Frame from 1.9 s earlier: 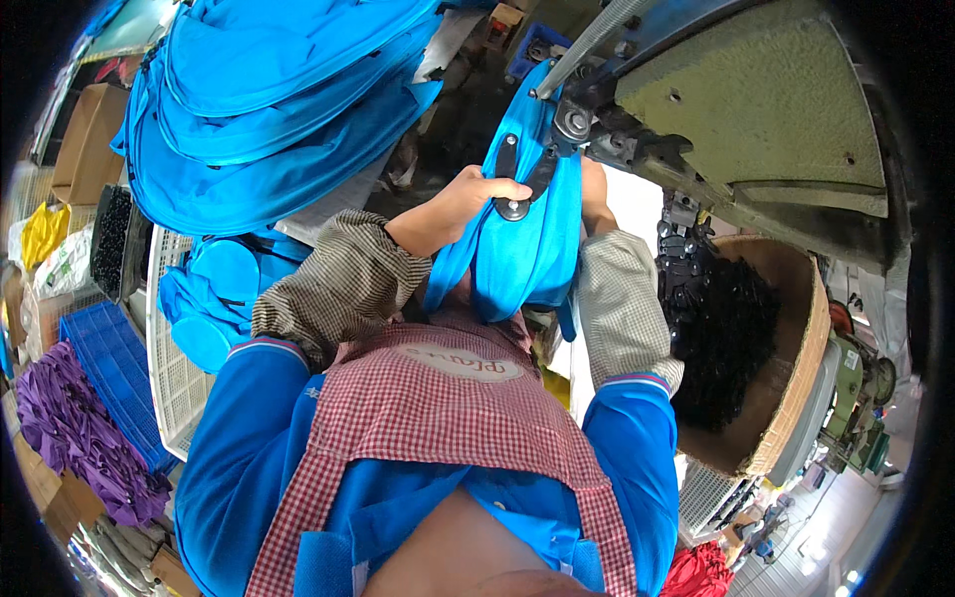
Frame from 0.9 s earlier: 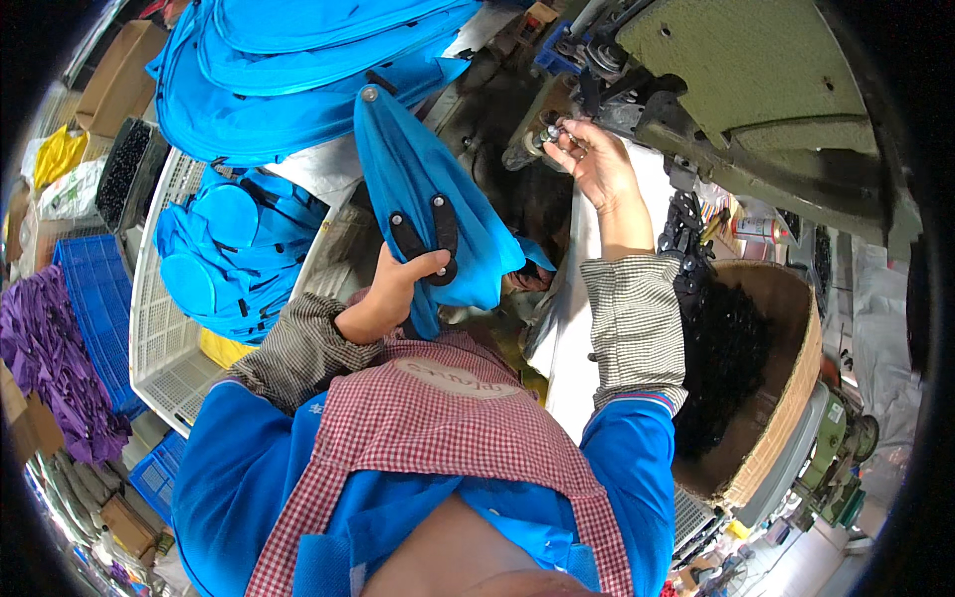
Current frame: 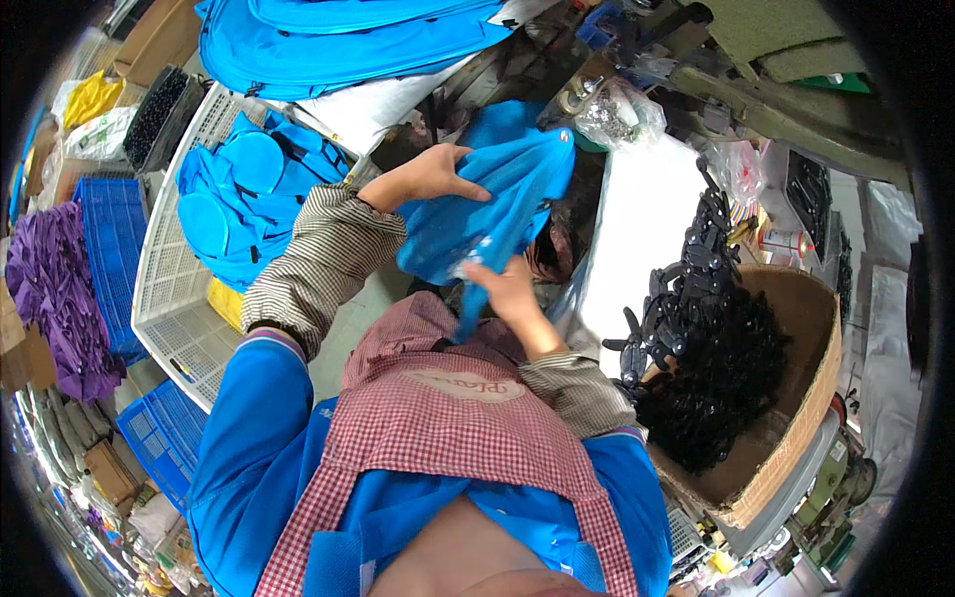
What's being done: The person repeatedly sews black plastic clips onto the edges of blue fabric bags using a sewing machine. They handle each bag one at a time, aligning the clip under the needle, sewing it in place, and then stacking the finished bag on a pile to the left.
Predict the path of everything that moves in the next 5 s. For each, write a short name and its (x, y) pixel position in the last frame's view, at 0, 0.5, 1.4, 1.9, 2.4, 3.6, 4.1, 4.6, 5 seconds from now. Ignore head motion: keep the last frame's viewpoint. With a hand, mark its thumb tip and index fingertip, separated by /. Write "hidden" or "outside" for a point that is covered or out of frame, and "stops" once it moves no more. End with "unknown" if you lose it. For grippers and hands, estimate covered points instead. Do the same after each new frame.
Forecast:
blue fabric bag: (485, 201) (549, 203) (539, 142) (544, 141) (541, 147) (540, 111) (545, 105) (540, 113) (563, 113)
black plastic hinged clip: hidden hidden hidden (671, 276) (580, 167) (556, 148) (543, 149) (520, 133) (558, 128)
left hand: (484, 199)/(486, 172) (572, 200)/(577, 182) (560, 113)/(566, 118) (565, 101)/(551, 107) (574, 109)/(569, 118) (540, 98)/(561, 107) (542, 97)/(565, 102) (572, 91)/(574, 91) (599, 84)/(603, 88)
right hand: (467, 268)/(469, 261) (582, 170)/(582, 162) (598, 106)/(589, 114) (665, 275)/(675, 272) (630, 164)/(623, 155) (619, 123)/(626, 126) (612, 91)/(610, 97) (552, 158)/(546, 146) (604, 133)/(585, 131)

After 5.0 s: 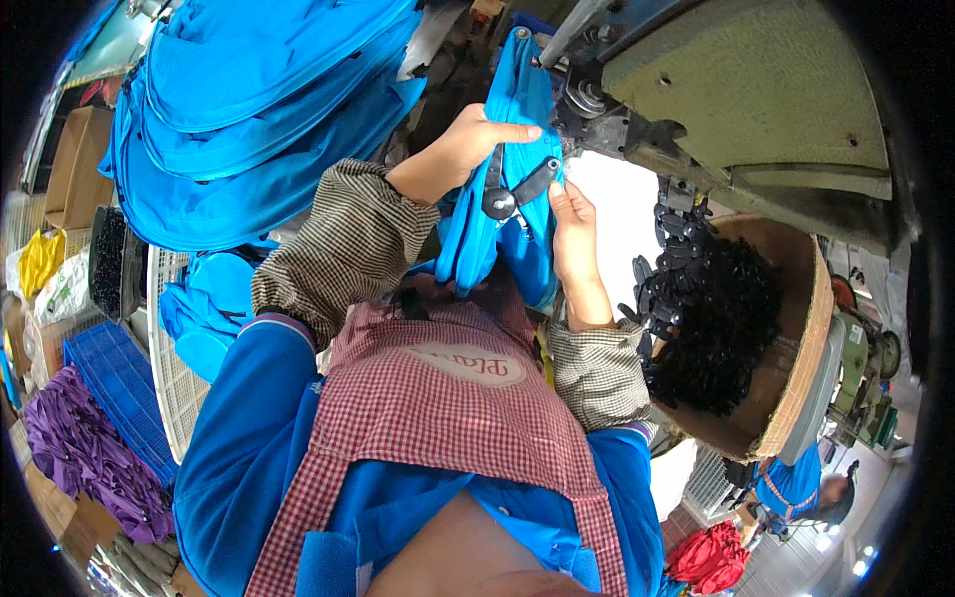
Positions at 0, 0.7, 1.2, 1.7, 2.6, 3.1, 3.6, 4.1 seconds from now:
blue fabric bag: (510, 179) (503, 197) (502, 199) (495, 192) (470, 211) (272, 354) (235, 315) (235, 315)
blue fabric bag: hidden hidden hidden hidden hidden (218, 153) (219, 80) (97, 201)
black plastic hinged clip: (509, 191) (507, 181) (505, 183) (518, 182) (463, 201) (280, 387) hidden hidden
left hand: (536, 132)/(540, 128) (532, 135)/(536, 133) (531, 137)/(535, 131) (515, 130)/(518, 131) (453, 165)/(459, 150) (272, 363)/(245, 360) (319, 49)/(313, 37) unknown
right hand: (555, 180)/(535, 182) (543, 173)/(525, 164) (541, 175)/(525, 167) (545, 166)/(541, 196) (567, 147)/(570, 144) (559, 133)/(558, 127) (569, 138)/(568, 133) (539, 120)/(539, 123)

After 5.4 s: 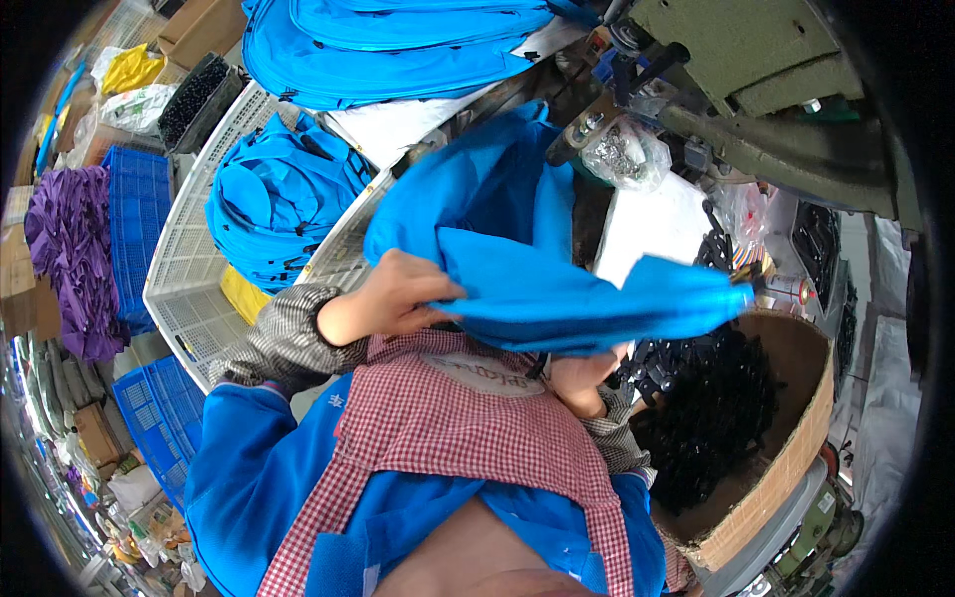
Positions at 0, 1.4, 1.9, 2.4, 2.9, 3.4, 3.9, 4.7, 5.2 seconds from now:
blue fabric bag: (515, 261) (584, 158) (588, 160) (549, 158) (545, 147) (553, 175) (518, 153) (546, 111) (563, 135)
black plastic hinged clip: hidden hidden (661, 293) (573, 167) (576, 162) (569, 156) (486, 234) (484, 166) (540, 161)
left hand: (452, 323)/(453, 300) (568, 146)/(570, 150) (561, 140)/(565, 151) (571, 145)/(579, 155) (574, 130)/(583, 157) (583, 132)/(582, 155) (493, 242)/(511, 221) (552, 144)/(557, 138) (605, 128)/(611, 128)
right hand: (611, 329)/(599, 291) (603, 173)/(619, 163) (679, 292)/(670, 300) (598, 144)/(609, 142) (602, 138)/(606, 154) (618, 168)/(625, 161) (615, 154)/(617, 157) (583, 175)/(578, 162) (627, 161)/(623, 156)

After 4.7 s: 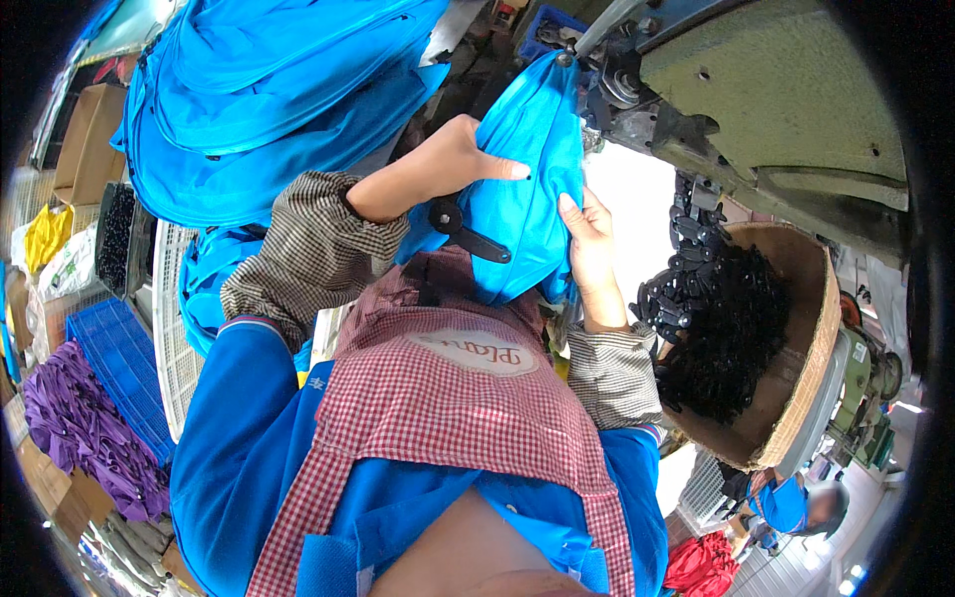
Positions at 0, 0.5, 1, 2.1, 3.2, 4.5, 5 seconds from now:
blue fabric bag: (522, 179) (535, 181) (543, 169) (536, 173) (545, 191) (494, 276) (544, 263)
black plastic hinged clip: (458, 225) (509, 191) (507, 207) (534, 182) (541, 180) hidden hidden
left hand: (521, 177)/(519, 160) (566, 132)/(569, 124) (559, 130)/(562, 130) (547, 176)/(555, 178) (543, 192)/(546, 179) (492, 284)/(480, 250) (563, 258)/(561, 217)
right hand: (563, 197)/(549, 179) (593, 150)/(586, 142) (552, 206)/(541, 211) (579, 155)/(573, 163) (587, 135)/(592, 134) (506, 325)/(502, 323) (577, 228)/(570, 215)

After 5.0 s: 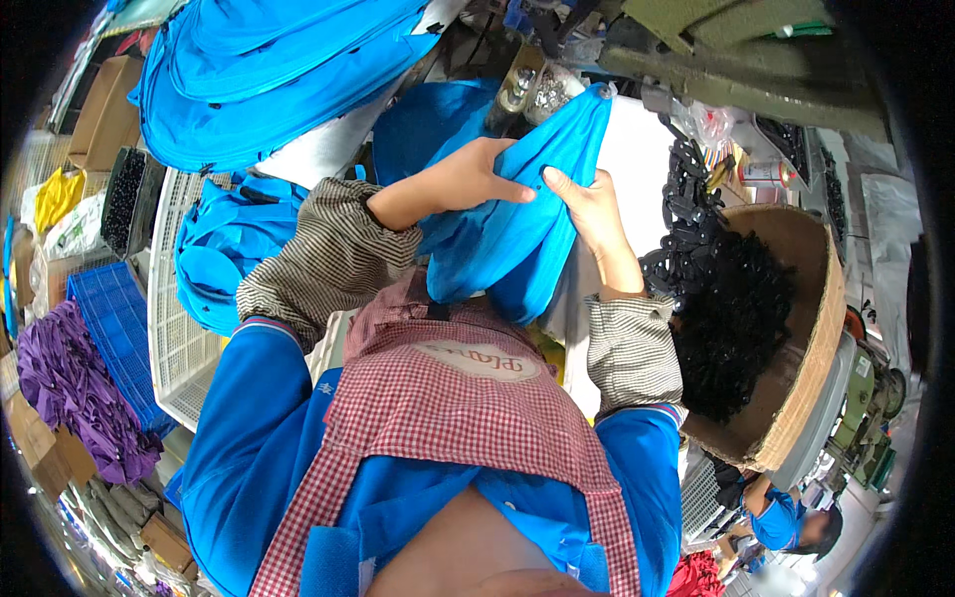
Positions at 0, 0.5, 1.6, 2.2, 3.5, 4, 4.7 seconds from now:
blue fabric bag: (515, 209) (500, 152) (494, 154) (485, 158) (490, 122) (483, 127) (502, 129)
black plastic hinged clip: hidden hidden (625, 192) (543, 118) (483, 165) (486, 156) (517, 129)
left hand: (532, 200)/(535, 166) (529, 87)/(532, 88) (510, 103)/(495, 102) (514, 97)/(519, 106) (476, 103)/(497, 110) (487, 97)/(507, 97) (534, 80)/(541, 80)
right hand: (548, 172)/(544, 164) (549, 73)/(548, 66) (612, 196)/(645, 207) (546, 127)/(539, 95) (561, 104)/(572, 103) (559, 90)/(559, 99) (537, 133)/(521, 123)

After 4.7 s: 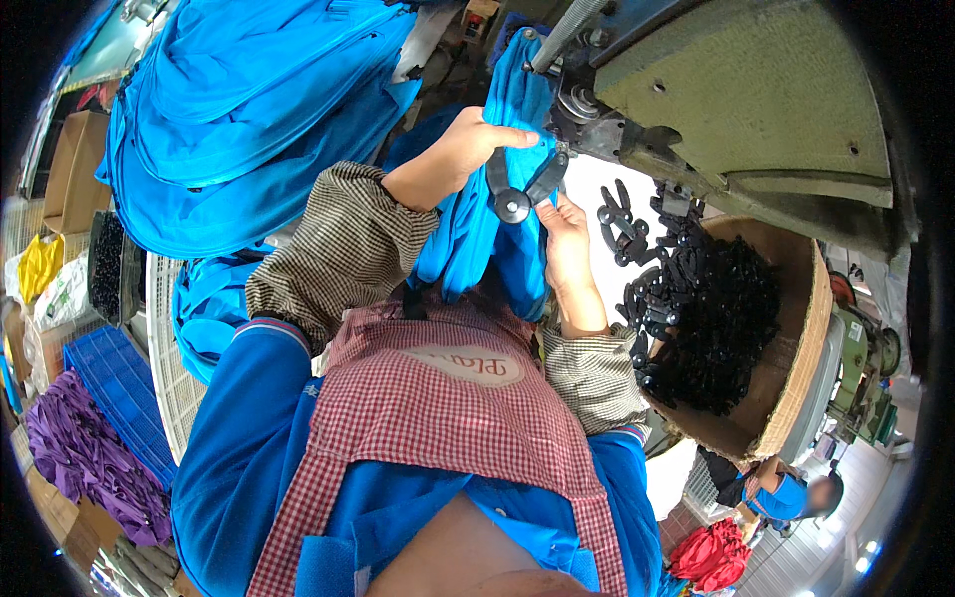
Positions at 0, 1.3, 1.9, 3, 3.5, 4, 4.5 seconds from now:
blue fabric bag: (500, 187) (507, 215) (249, 409) (234, 366) stops
blue fabric bag: hidden hidden (187, 199) (231, 32) (192, 174) (315, 500) (523, 330)
black plastic hinged clip: (518, 191) (516, 185) (276, 457) hidden hidden hidden hidden
left hand: (532, 139)/(536, 134) (504, 156)/(499, 147) (264, 430)/(226, 418) (209, 29)/(195, 29) unknown
right hand: (538, 194)/(521, 183) (518, 144)/(509, 137) (559, 131)/(561, 133) (556, 136)/(556, 141) (550, 135)/(549, 133) (531, 113)/(523, 112) (543, 260)/(532, 215)

